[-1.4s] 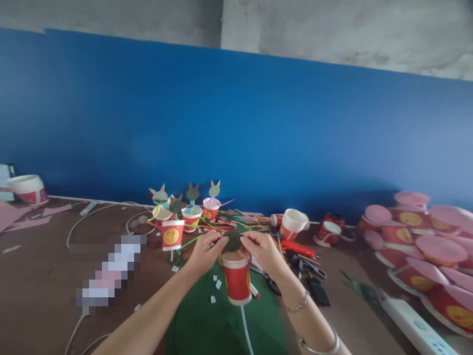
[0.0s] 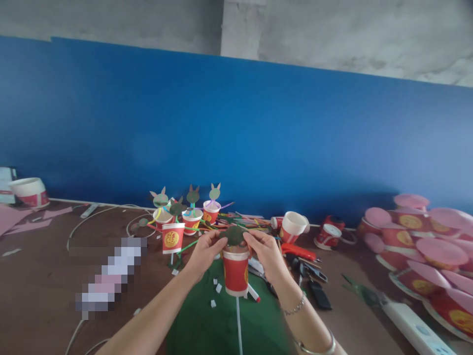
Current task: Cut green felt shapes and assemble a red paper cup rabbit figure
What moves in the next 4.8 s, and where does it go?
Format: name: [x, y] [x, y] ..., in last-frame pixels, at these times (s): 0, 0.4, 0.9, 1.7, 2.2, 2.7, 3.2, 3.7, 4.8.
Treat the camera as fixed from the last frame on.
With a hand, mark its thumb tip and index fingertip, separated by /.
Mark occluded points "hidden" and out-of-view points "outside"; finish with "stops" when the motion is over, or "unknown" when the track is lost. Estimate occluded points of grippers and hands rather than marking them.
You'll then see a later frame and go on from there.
red paper cup figure with green felt head and stick: [236, 271] [233, 269] [231, 270] [228, 267] [229, 267] [228, 268] [213, 266] [197, 270] [195, 263]
left hand: [230, 238]/[227, 240] [226, 235]/[225, 233] [225, 234]/[226, 232] [223, 232]/[226, 225] [223, 232]/[227, 232] [224, 234]/[228, 233] [215, 231]/[215, 228] [202, 238]/[202, 230] [234, 314]/[241, 295]
right hand: [244, 232]/[242, 237] [248, 231]/[244, 234] [248, 233]/[243, 236] [240, 235]/[239, 244] [243, 233]/[238, 243] [239, 236]/[242, 246] [240, 235]/[231, 242] [233, 269]/[231, 271] [236, 250]/[234, 249]

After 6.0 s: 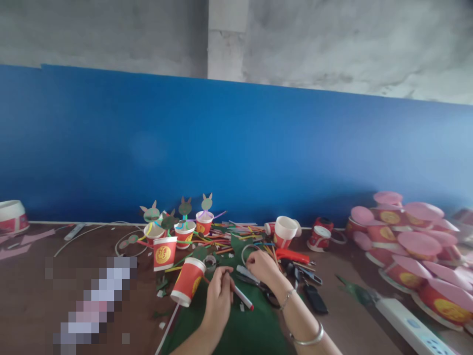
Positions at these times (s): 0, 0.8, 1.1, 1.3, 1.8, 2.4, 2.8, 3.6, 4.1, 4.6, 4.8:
thin white tape roll: [251, 256] [237, 254] [238, 258] [237, 260] [235, 259] [235, 262] [237, 260] [234, 263] [227, 265] [248, 255] [249, 255]
left hand: [231, 271]/[234, 273] [227, 270]/[228, 257] [230, 273]/[230, 254] [230, 272]/[230, 253] [230, 270]/[232, 267] [231, 270]/[231, 270] [231, 270]/[232, 264] [230, 269]/[233, 271] [230, 269]/[231, 271] [221, 263]/[230, 265] [219, 262]/[230, 267]
right hand: [252, 265]/[251, 272] [236, 266]/[231, 261] [239, 269]/[235, 270] [239, 272]/[234, 266] [238, 270]/[233, 270] [237, 271]/[232, 271] [237, 270]/[233, 271] [237, 270]/[234, 277] [235, 267]/[233, 274] [248, 262]/[241, 261] [239, 265]/[236, 263]

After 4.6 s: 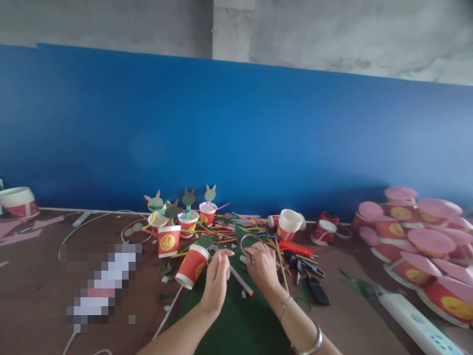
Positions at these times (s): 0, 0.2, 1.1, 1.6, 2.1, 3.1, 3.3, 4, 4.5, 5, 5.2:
left hand: [224, 254]/[233, 256] [222, 253]/[232, 257] [228, 263]/[230, 251] [229, 268]/[232, 253] [228, 268]/[232, 252] [235, 260]/[235, 264] stops
right hand: [250, 253]/[244, 252] [242, 255]/[239, 254] [238, 259]/[236, 263] [237, 263]/[234, 265] [236, 264]/[231, 261] [240, 256]/[238, 261] [240, 256]/[239, 261] [242, 255]/[240, 254] [239, 258]/[234, 258] stops

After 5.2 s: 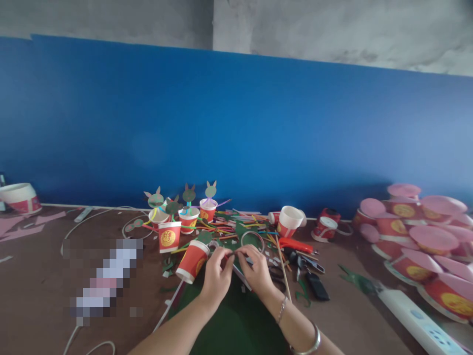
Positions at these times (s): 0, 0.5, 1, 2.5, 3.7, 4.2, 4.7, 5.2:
red paper cup figure with green felt head and stick: [192, 261] [192, 261] [192, 261] [192, 261] [192, 261] [192, 261] [196, 264] [207, 291]
left hand: [233, 256]/[235, 258] [230, 253]/[229, 257] [227, 252]/[227, 253] [232, 254]/[232, 258] [229, 251]/[229, 254] [231, 256]/[235, 253] [201, 234]/[202, 236] [220, 255]/[220, 245]
right hand: [240, 253]/[235, 257] [249, 246]/[247, 255] [246, 256]/[244, 254] [238, 258]/[237, 253] [239, 255]/[235, 247] [241, 254]/[239, 256] [243, 253]/[240, 254] [242, 247]/[240, 249]

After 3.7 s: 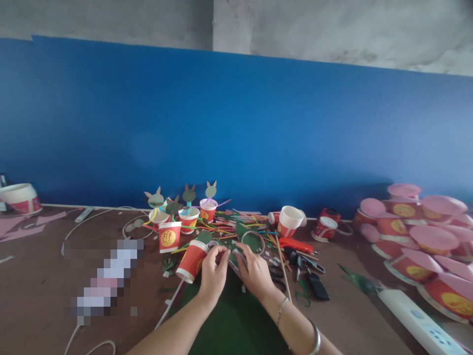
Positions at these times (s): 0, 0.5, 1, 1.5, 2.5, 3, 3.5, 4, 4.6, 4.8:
red paper cup figure with green felt head and stick: [193, 261] [193, 261] [196, 264] [207, 290] [216, 301] [216, 301] [217, 304] [211, 288] [192, 288] [192, 287]
small green felt ear piece: [231, 249] [234, 252] [239, 252] [238, 245] [234, 248] [232, 247] [233, 246] [222, 244] hidden hidden
left hand: [229, 251]/[229, 254] [231, 256]/[235, 253] [201, 234]/[202, 236] [220, 255]/[220, 245] [230, 261]/[230, 247] [230, 261]/[229, 247] [229, 262]/[229, 249] [217, 245]/[216, 249] [209, 248]/[208, 248] [207, 247]/[204, 247]
right hand: [239, 255]/[235, 247] [241, 254]/[239, 256] [243, 253]/[240, 254] [242, 247]/[240, 249] [238, 250]/[236, 250] [235, 255]/[234, 248] [236, 254]/[236, 245] [246, 251]/[240, 247] [233, 266]/[228, 263] [227, 274]/[221, 268]

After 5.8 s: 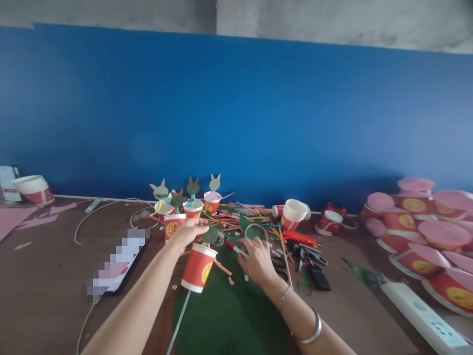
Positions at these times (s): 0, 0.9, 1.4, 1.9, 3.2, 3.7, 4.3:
red paper cup figure with green felt head and stick: [199, 267] [207, 272] [209, 274] [202, 267] stops
thin white tape roll: [256, 235] [256, 235] [256, 235] [256, 235] [255, 234] [242, 230] [243, 233]
left hand: [211, 227]/[209, 224] [215, 235]/[213, 229] [217, 233]/[220, 228] [233, 251]/[235, 254] [227, 245]/[235, 244] [228, 238]/[235, 240] [228, 240]/[235, 239]
right hand: [244, 254]/[238, 244] [235, 249]/[234, 249] [238, 245]/[237, 250] [238, 245]/[237, 250] [254, 242]/[254, 247] [248, 237]/[243, 237] [241, 243]/[235, 237]

